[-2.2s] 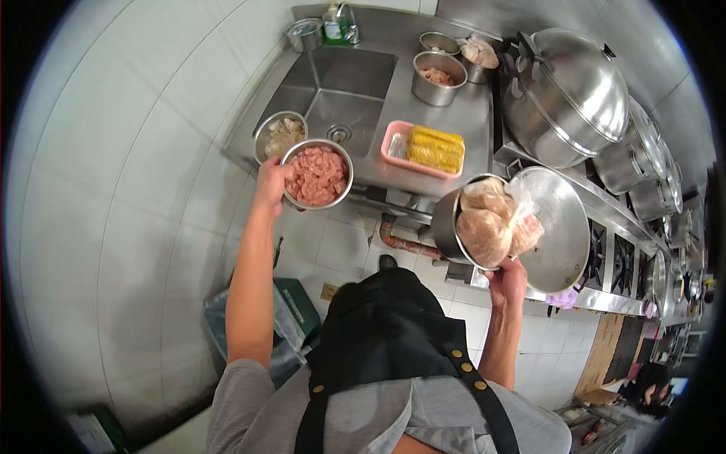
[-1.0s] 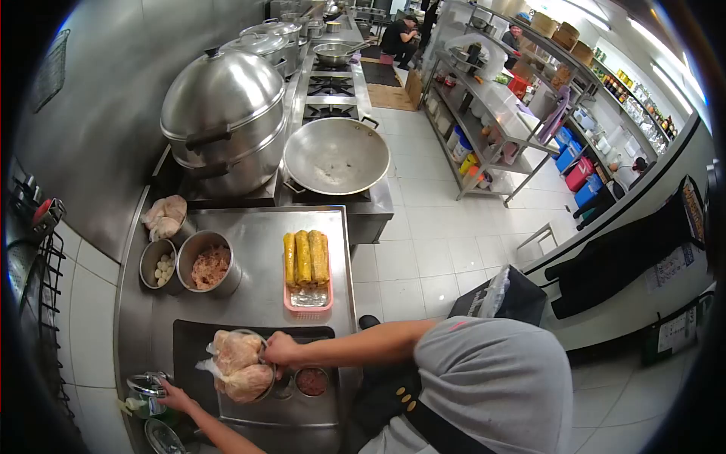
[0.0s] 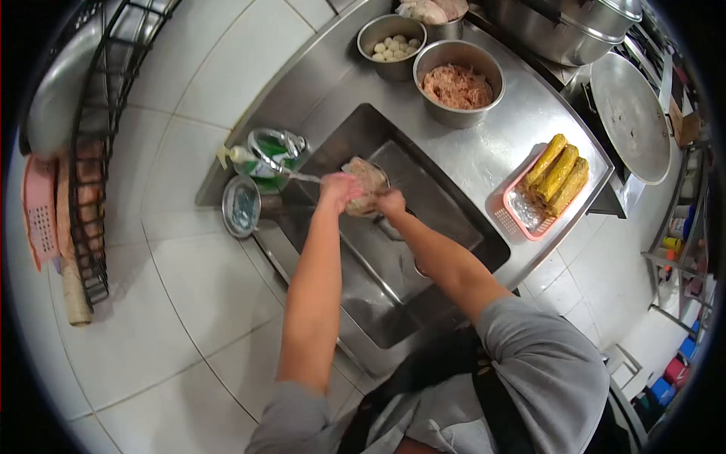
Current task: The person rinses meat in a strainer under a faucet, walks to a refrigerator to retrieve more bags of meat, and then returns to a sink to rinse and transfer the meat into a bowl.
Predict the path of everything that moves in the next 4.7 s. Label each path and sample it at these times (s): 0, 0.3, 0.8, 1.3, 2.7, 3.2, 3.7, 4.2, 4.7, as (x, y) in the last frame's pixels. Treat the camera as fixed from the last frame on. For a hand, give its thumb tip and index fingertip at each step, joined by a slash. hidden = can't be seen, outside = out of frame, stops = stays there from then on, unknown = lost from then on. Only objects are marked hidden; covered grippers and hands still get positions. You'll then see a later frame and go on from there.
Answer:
small steel pot of pale shrimp: (392, 227) (392, 227) (390, 218) (311, 204) (307, 231) (327, 243) (336, 226) (325, 193) (341, 180)
steel pot heaped with bags of meat: (365, 185) (351, 220) stops
left hand: (352, 174)/(354, 172) (328, 163)/(330, 160) (382, 217)/(380, 219) (303, 208)/(309, 201) (320, 232)/(321, 227) (325, 216)/(312, 204) (337, 206)/(323, 190) (315, 179)/(309, 168) (339, 157)/(326, 157)
right hand: (376, 191)/(380, 190) (329, 166)/(332, 168) (383, 188)/(383, 187) (291, 178)/(298, 176) (305, 211)/(317, 202) (335, 224)/(340, 215) (353, 210)/(352, 202) (352, 187)/(351, 182) (371, 174)/(370, 168)

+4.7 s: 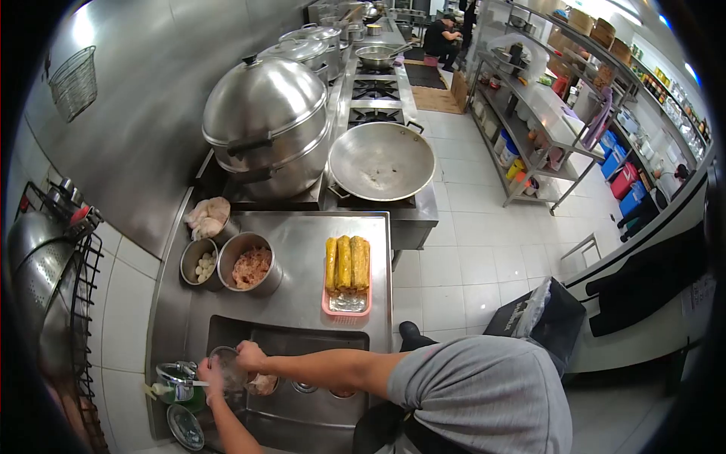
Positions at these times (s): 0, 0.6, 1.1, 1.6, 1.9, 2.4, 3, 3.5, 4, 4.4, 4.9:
small steel pot of pale shrimp: (227, 369) (252, 374) (230, 368) (229, 374) (238, 390) (244, 398) (259, 410) (256, 392) (240, 390) (250, 413) (249, 395)
left hand: (220, 357)/(215, 362) (264, 395)/(257, 377) (223, 381)/(223, 377) (218, 390)/(223, 391) (232, 404)/(235, 405) (230, 404)/(225, 404) (240, 409)/(236, 406) (266, 408)/(265, 400) (246, 410)/(229, 406) outside (236, 406)/(235, 401)
right hand: (239, 355)/(237, 352) (262, 366)/(268, 365) (247, 377)/(250, 377) (237, 375)/(242, 372) (245, 390)/(250, 389) (246, 398)/(249, 400) (262, 406)/(260, 406) (263, 383)/(260, 384) (251, 388)/(253, 389) (255, 411)/(253, 408) (252, 394)/(251, 392)

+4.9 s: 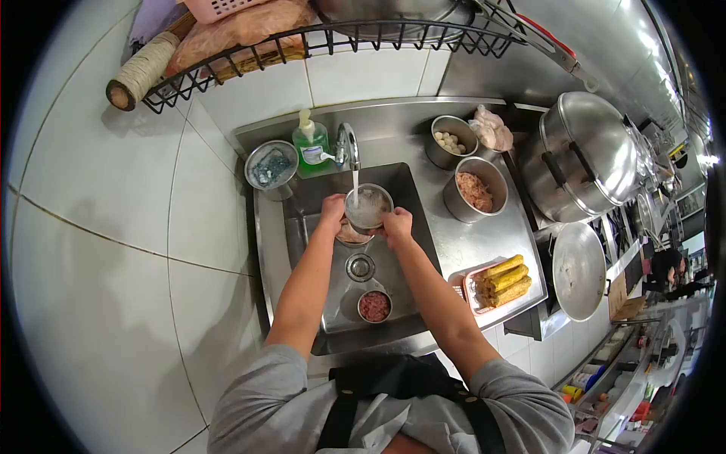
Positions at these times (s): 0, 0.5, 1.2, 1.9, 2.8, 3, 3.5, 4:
small steel pot of red sliced meat: (374, 306) (374, 306) (374, 306) (374, 306) (376, 295) (374, 260) (330, 188) (318, 191)
small steel pot of pale shrimp: (369, 207) (445, 204) (575, 230) (563, 273) (541, 279) stops
pink basket of yellow rolls: (498, 285) (498, 285) (513, 269) (481, 251) stops
left hand: (346, 194)/(351, 192) (381, 184)/(384, 185) (488, 260)/(483, 259) (463, 241)/(457, 243) (370, 287)/(366, 287) (370, 253)/(369, 251) (328, 159)/(334, 158) (308, 181)/(322, 178)
right hand: (381, 212)/(384, 210) (458, 210)/(460, 211) (574, 239)/(578, 242) (563, 282)/(564, 282) (437, 302)/(438, 299) (415, 267)/(418, 261) (353, 150)/(353, 143) (342, 168)/(336, 169)

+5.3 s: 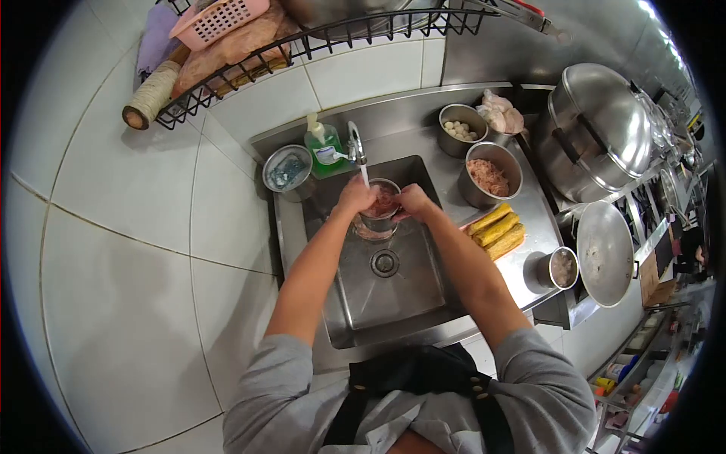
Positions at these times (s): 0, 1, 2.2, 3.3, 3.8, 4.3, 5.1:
small steel pot of red sliced meat: (381, 200) (376, 206) (373, 209) (371, 240) (443, 276) (519, 274) (530, 277)
left hand: (372, 182)/(363, 183) (367, 214)/(379, 214) (340, 188)/(342, 185) (358, 242)/(354, 250) (456, 285)/(451, 290) (531, 279)/(527, 285) (397, 193)/(388, 178)
right hand: (391, 192)/(394, 199) (390, 208)/(390, 204) (378, 207)/(378, 208) (418, 279)/(422, 275) (549, 285)/(548, 282) (577, 291)/(577, 289) (412, 237)/(411, 232)

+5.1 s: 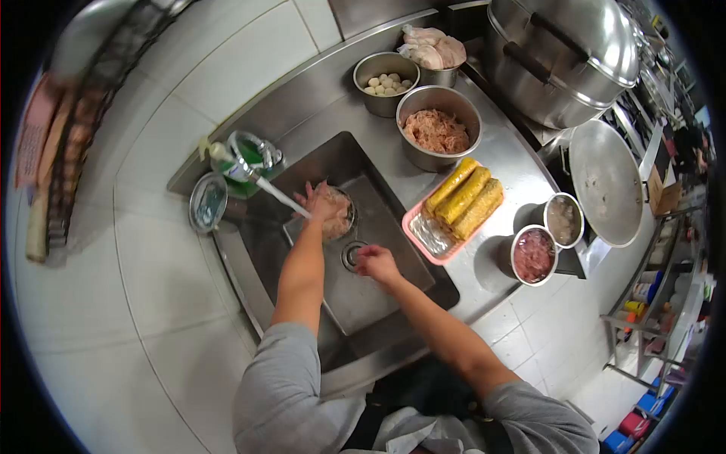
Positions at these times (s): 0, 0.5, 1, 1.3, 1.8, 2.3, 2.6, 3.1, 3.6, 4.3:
steel pot heaped with bags of meat: (334, 213) (339, 220) (338, 226) (341, 226) (338, 227) (328, 272) (331, 301) (352, 308) (345, 273) (459, 101)
steel bowl of minced meat: (438, 126) (438, 126) (438, 126) (438, 126) (438, 126) (438, 126) (438, 126) (427, 138) (290, 212) (337, 194)
left hand: (337, 196)/(323, 182) (353, 209)/(336, 194) (269, 161)/(260, 156) (301, 186)/(284, 168) (341, 221)/(317, 203) (297, 267)/(295, 262) (274, 258)/(274, 256) (404, 139)/(398, 140) (267, 236)/(269, 229) (308, 220)/(314, 213)
right hand: (358, 257)/(356, 250) (354, 211)/(362, 203) (357, 221)/(365, 214) (311, 208)/(314, 202) (350, 233)/(355, 228) (349, 273)/(346, 273) (360, 316)/(357, 316) (383, 326)/(383, 329) (381, 291)/(378, 292) (494, 106)/(493, 104)

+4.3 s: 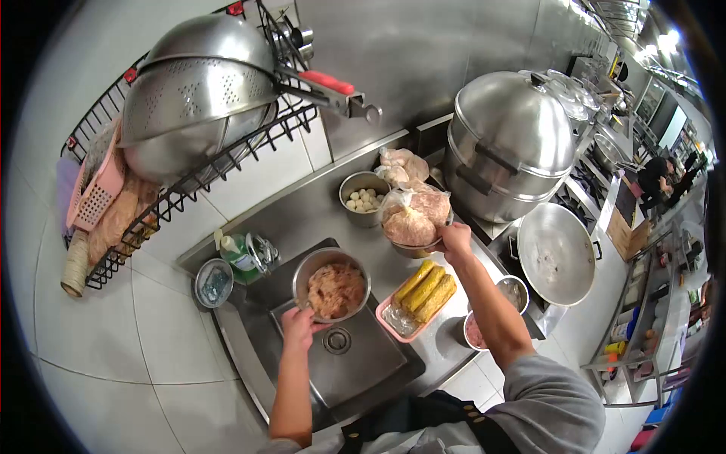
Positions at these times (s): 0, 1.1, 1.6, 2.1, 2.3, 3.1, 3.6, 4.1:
small steel pot of red sliced meat: (473, 331) (473, 331) (473, 331) (473, 331) (473, 331) (476, 313) stops
steel pot heaped with bags of meat: (416, 218) (435, 206) stops
pink basket of yellow rolls: (417, 300) (417, 300) (417, 300) (417, 300) (416, 292) (420, 297) (439, 294) (439, 294)
steel bowl of minced meat: (331, 286) (384, 243) (374, 195) stops
steel pot of small white eggs: (363, 197) (313, 210) (371, 263) (394, 239) stops
left hand: (315, 304)/(319, 299) (320, 222)/(320, 221) (368, 272)/(370, 271) (406, 308)/(400, 307) (418, 322)/(417, 315) (422, 330)/(425, 328) (438, 335)/(430, 343) (591, 358)/(589, 357)
right hand: (437, 225)/(436, 223) (411, 250)/(422, 242) (415, 260)/(423, 239) (538, 414)/(537, 414) (513, 434)/(512, 431) (503, 329)/(502, 334) (535, 360)/(532, 361) (581, 417)/(582, 414)

